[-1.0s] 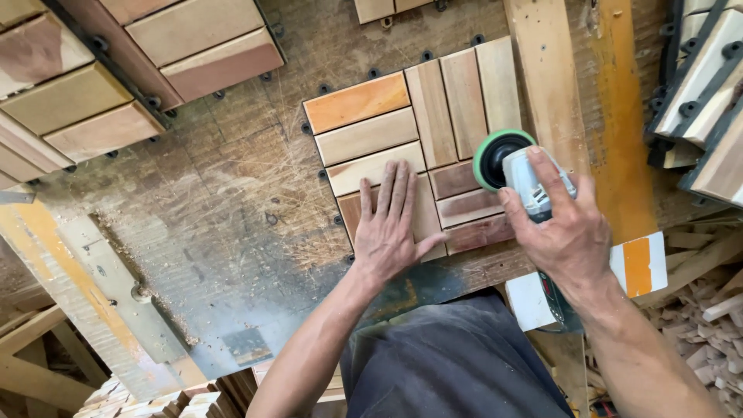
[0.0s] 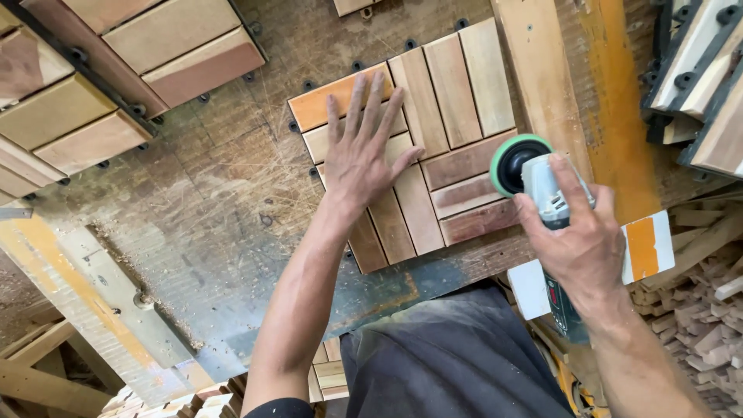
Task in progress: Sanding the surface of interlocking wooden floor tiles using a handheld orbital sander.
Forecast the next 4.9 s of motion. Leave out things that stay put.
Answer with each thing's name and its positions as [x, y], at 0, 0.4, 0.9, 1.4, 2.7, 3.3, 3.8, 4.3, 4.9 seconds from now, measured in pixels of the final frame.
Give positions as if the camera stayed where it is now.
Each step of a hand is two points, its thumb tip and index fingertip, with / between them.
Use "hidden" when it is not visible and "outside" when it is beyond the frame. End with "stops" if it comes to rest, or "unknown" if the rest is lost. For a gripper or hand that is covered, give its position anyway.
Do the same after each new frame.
handheld orbital sander with green pad: [548, 200] [474, 205] [455, 199] [525, 167] [537, 230] [482, 261] [522, 248] [528, 241] [559, 235]
left hand: [426, 149]/[401, 88] [404, 145]/[366, 95] [401, 142]/[365, 94] [399, 141]/[364, 96] [394, 139]/[367, 102] [392, 137]/[368, 102] [389, 138]/[367, 103] [395, 142]/[373, 105] [391, 138]/[373, 104]
right hand: [519, 206]/[556, 157] [443, 226]/[463, 176] [427, 222]/[444, 169] [496, 179]/[531, 123] [507, 245]/[542, 196] [453, 285]/[474, 240] [491, 267]/[524, 220] [502, 258]/[524, 213] [520, 249]/[563, 201]

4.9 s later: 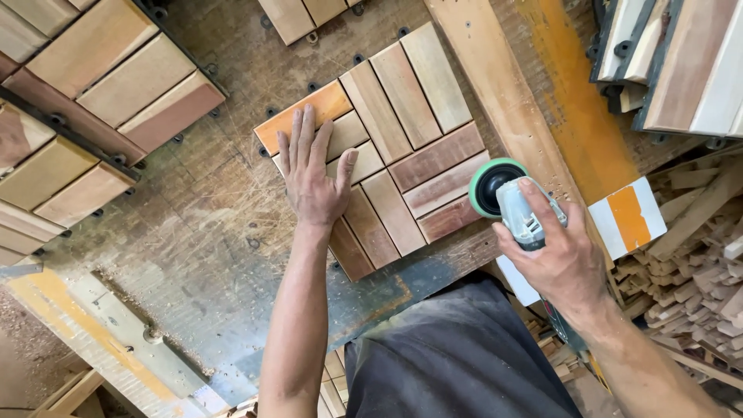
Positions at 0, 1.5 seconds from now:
handheld orbital sander with green pad: [528, 218] [432, 204]
right hand: [496, 237]/[525, 185] [414, 232]/[416, 177]

